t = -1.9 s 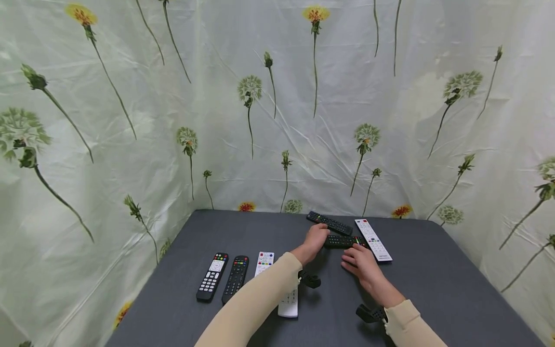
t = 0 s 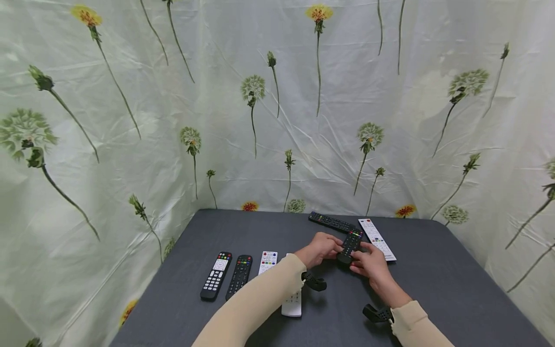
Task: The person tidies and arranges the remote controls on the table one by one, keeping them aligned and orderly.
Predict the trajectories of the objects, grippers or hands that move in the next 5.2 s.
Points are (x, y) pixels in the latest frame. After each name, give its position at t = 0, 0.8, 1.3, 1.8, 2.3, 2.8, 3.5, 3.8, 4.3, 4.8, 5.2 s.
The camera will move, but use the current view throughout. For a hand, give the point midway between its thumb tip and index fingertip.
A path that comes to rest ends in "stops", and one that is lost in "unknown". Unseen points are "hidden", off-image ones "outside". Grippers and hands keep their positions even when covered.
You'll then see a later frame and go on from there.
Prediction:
short rounded black remote: (349, 247) (336, 248) (328, 256) (323, 268) (322, 278) stops
left hand: (341, 249) (329, 248) (319, 257) (313, 262) (314, 269) (312, 264) (313, 265) (314, 267) (312, 248) (311, 229) (306, 221)
right hand: (355, 250) (343, 251) (336, 258) (331, 269) (329, 276) (328, 279) (328, 282) (329, 282) (338, 266) (354, 234) (354, 215)

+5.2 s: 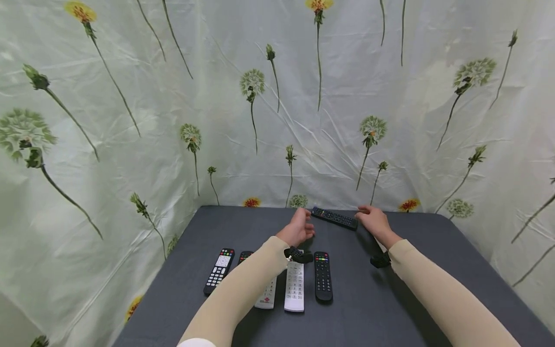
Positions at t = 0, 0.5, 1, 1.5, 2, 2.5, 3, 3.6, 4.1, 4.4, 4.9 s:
long black remote: (335, 219) (335, 218) (334, 218) (330, 217) (325, 220) (326, 225) (325, 226) (331, 223) (336, 236) (340, 244) (348, 268)
left hand: (308, 217) (310, 217) (312, 220) (315, 219) (320, 225) (319, 229) (321, 230) (324, 229) (328, 242) (332, 249) (339, 265)
right hand: (356, 211) (357, 214) (353, 218) (342, 222) (334, 225) (330, 228) (330, 228) (334, 227) (340, 242) (344, 249) (351, 269)

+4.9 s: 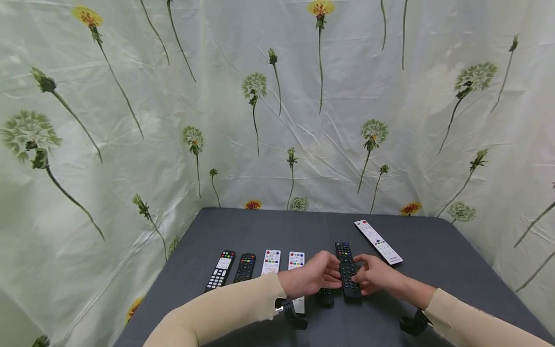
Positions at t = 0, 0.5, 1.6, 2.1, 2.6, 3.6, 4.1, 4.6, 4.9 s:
long black remote: (348, 270) (350, 278) (350, 282) (349, 283) (343, 256) stops
left hand: (340, 267) (338, 262) (343, 278) (344, 273) (355, 246) (376, 250) stops
right hand: (352, 272) (355, 281) (354, 283) (357, 278) (373, 249) (393, 243) (387, 248) stops

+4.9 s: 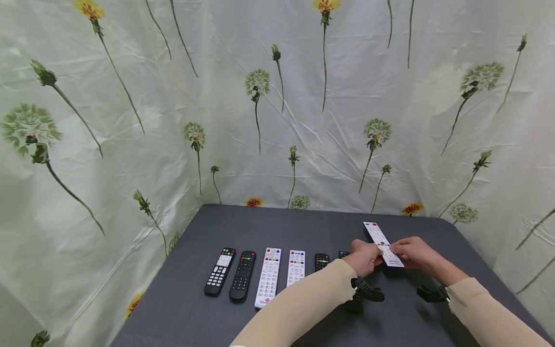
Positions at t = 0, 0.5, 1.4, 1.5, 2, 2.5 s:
long white remote: (383, 244) (383, 246) (381, 272) (381, 275) (379, 282) (378, 282)
left hand: (379, 253) (379, 258) (373, 276) (371, 277) (368, 277) (366, 275)
right hand: (390, 251) (389, 252) (388, 274) (388, 277) (386, 285) (385, 285)

